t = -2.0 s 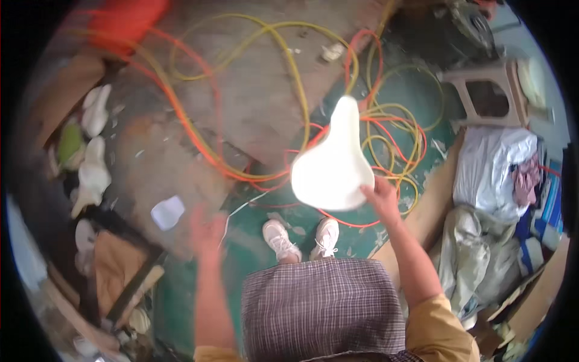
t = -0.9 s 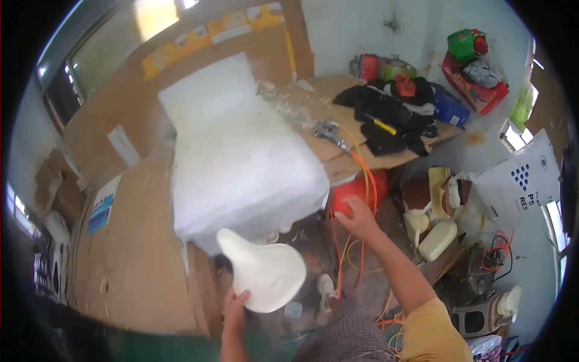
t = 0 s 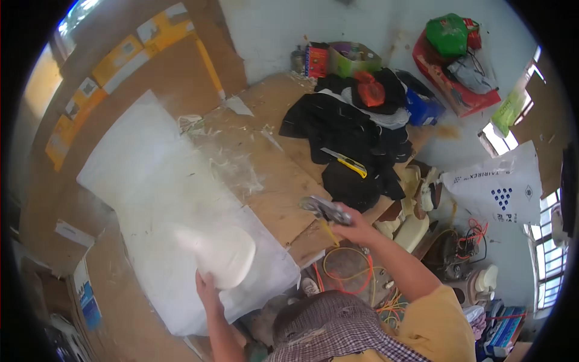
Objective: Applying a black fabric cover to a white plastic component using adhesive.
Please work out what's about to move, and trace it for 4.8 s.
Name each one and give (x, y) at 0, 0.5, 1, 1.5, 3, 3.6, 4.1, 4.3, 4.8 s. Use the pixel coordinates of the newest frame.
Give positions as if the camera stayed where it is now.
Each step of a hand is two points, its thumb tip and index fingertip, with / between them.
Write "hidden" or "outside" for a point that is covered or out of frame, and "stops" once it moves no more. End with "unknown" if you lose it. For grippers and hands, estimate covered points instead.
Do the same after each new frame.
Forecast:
white bicycle saddle: (222, 252) (229, 223) (226, 231) (202, 257) (202, 251) stops
metal spray gun with hoses: (326, 210) (342, 285) (344, 274) (287, 197) (287, 206) stops
black fabric scrap: (389, 185) (389, 185) (389, 185) (389, 185) (389, 185) (389, 185) (386, 191) (388, 189) (374, 173)
left hand: (209, 273)/(202, 264) (218, 247)/(211, 235) (216, 254)/(210, 244) (203, 276)/(204, 275) (232, 241)/(225, 241) (250, 266)/(242, 264) (337, 216)/(331, 214) (335, 216)/(329, 213) (366, 189)/(352, 180)
right hand: (332, 229)/(329, 212) (350, 299)/(331, 270) (352, 289)/(332, 261) (292, 212)/(285, 187) (410, 179)/(410, 177) (360, 209)/(360, 208) (388, 203)/(392, 197) (395, 200)/(397, 196) (399, 189)/(390, 189)

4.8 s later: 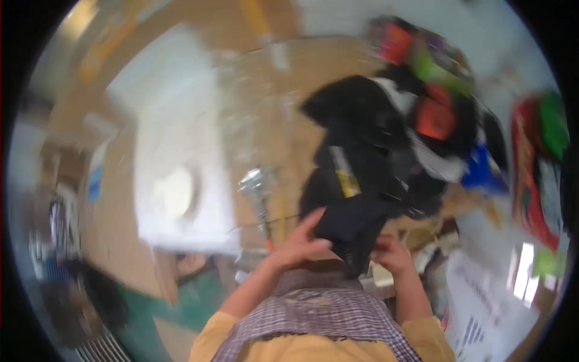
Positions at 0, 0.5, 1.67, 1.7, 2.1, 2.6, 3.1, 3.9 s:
black fabric scrap: (353, 226) (236, 291) (246, 270) (247, 273) (238, 296) (224, 294) (238, 284) hidden
left hand: (329, 237)/(327, 214) (254, 305)/(257, 303) (243, 293)/(244, 291) (242, 295)/(243, 294) (236, 298)/(235, 291) (228, 304)/(224, 290) (229, 304)/(231, 291) (234, 311)/(227, 298)
right hand: (371, 258)/(364, 249) (247, 287)/(243, 286) (251, 266)/(251, 265) (252, 267)/(252, 267) (240, 297)/(239, 295) (224, 296)/(225, 292) (235, 281)/(236, 279) (226, 298)/(230, 297)

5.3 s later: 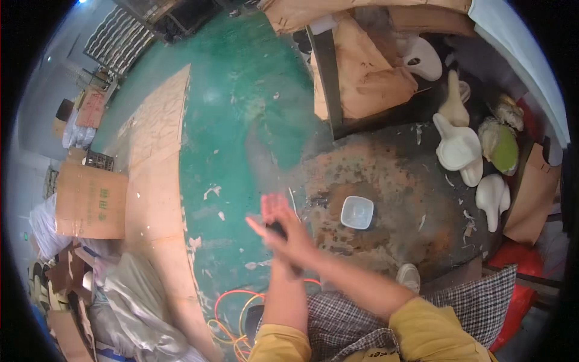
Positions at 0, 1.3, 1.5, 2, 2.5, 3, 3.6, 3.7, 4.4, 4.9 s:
black fabric scrap: (278, 232) (321, 217) (328, 215) (302, 199) (279, 212) (303, 203) (330, 184) (340, 170) (317, 200) (302, 193)
left hand: (248, 217)/(268, 193) (285, 196)/(318, 181) (283, 205)/(308, 192) (280, 204)/(316, 190) (264, 204)/(301, 195) (260, 206)/(309, 196) (271, 206)/(323, 195) (263, 207)/(318, 194) (301, 208)/(307, 205) (269, 210)/(312, 193)
right hand: (277, 227)/(278, 207) (360, 211)/(361, 210) (324, 206)/(322, 202) (307, 189)/(313, 191) (285, 203)/(293, 207) (305, 197)/(304, 190) (322, 161)/(331, 161) (335, 152)/(345, 153) (323, 189)/(316, 179) (294, 196)/(303, 199)

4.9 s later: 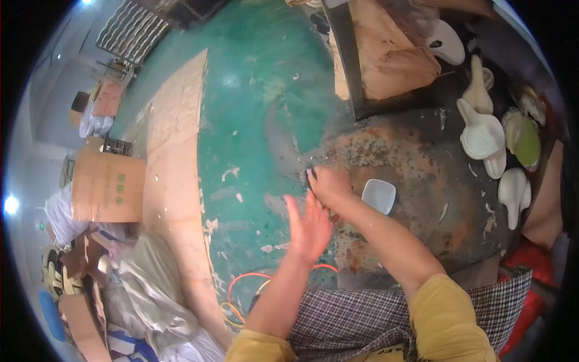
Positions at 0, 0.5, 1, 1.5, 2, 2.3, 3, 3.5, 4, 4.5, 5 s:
black fabric scrap: (311, 178) (331, 182) (313, 170) (280, 230) (326, 204) (270, 220) (377, 190) (319, 172) (314, 189) (328, 192) (307, 205)
left hand: (277, 195)/(321, 178) (276, 196)/(332, 187) (279, 199)/(331, 185) (249, 198)/(301, 180) (289, 193)/(318, 181) (275, 196)/(306, 179) (255, 193)/(309, 170) (270, 193)/(315, 176) (251, 200)/(307, 178) (258, 198)/(307, 179) (279, 197)/(290, 174)
right hand: (303, 182)/(313, 184) (326, 181)/(326, 176) (313, 171)/(322, 173) (282, 225)/(290, 225) (272, 187)/(285, 183) (275, 202)/(291, 199) (376, 202)/(377, 201) (312, 172)/(316, 174) (318, 193)/(314, 185) (316, 159)/(324, 174) (297, 175)/(303, 187)

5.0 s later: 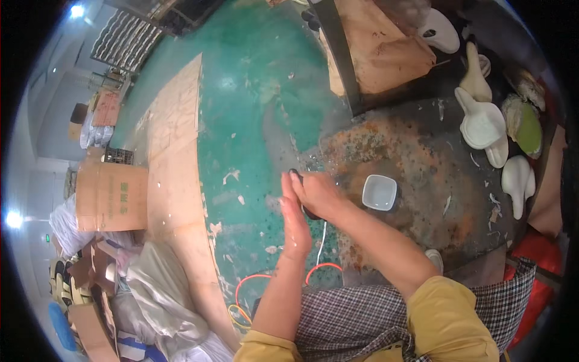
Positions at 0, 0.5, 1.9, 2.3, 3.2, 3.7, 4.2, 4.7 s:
black fabric scrap: (306, 205) (329, 189) (338, 161) (320, 165) (303, 195) (328, 176) (331, 187) (354, 205)
left hand: (275, 198)/(286, 175) (231, 202)/(277, 180) (254, 202)/(310, 182) (248, 199)/(304, 180) (254, 201)/(286, 186) (303, 208)/(297, 179) (330, 218)/(335, 194) (344, 227)/(349, 201)
right hand: (293, 175)/(301, 187) (320, 166)/(322, 173) (332, 144)/(340, 144) (327, 175)/(327, 170) (279, 207)/(286, 214) (325, 174)/(327, 182) (316, 180)/(320, 183) (328, 193)/(328, 192)

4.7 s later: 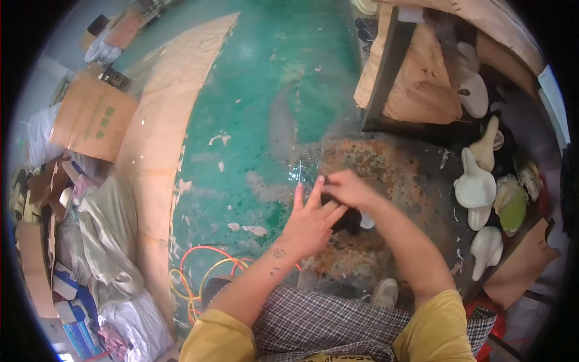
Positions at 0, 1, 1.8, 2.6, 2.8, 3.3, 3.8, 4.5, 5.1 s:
black fabric scrap: (342, 212) (365, 193) (344, 210) (344, 211) (323, 197) (322, 182) (306, 191) (291, 200) (306, 224)
left hand: (326, 229)/(341, 207) (324, 237)/(335, 215) (329, 241)/(342, 221) (330, 247)/(343, 230) (332, 246)/(344, 227) (323, 211)/(326, 199) (314, 184)/(325, 186) (265, 173)/(287, 170) (284, 174)/(298, 185)
right hand: (321, 191)/(322, 190) (367, 202)/(370, 202) (343, 193)/(343, 194) (332, 199)/(331, 201) (316, 204)/(320, 204) (332, 175)/(320, 173) (313, 171)/(324, 178) (269, 192)/(276, 185) (291, 180)/(297, 186)

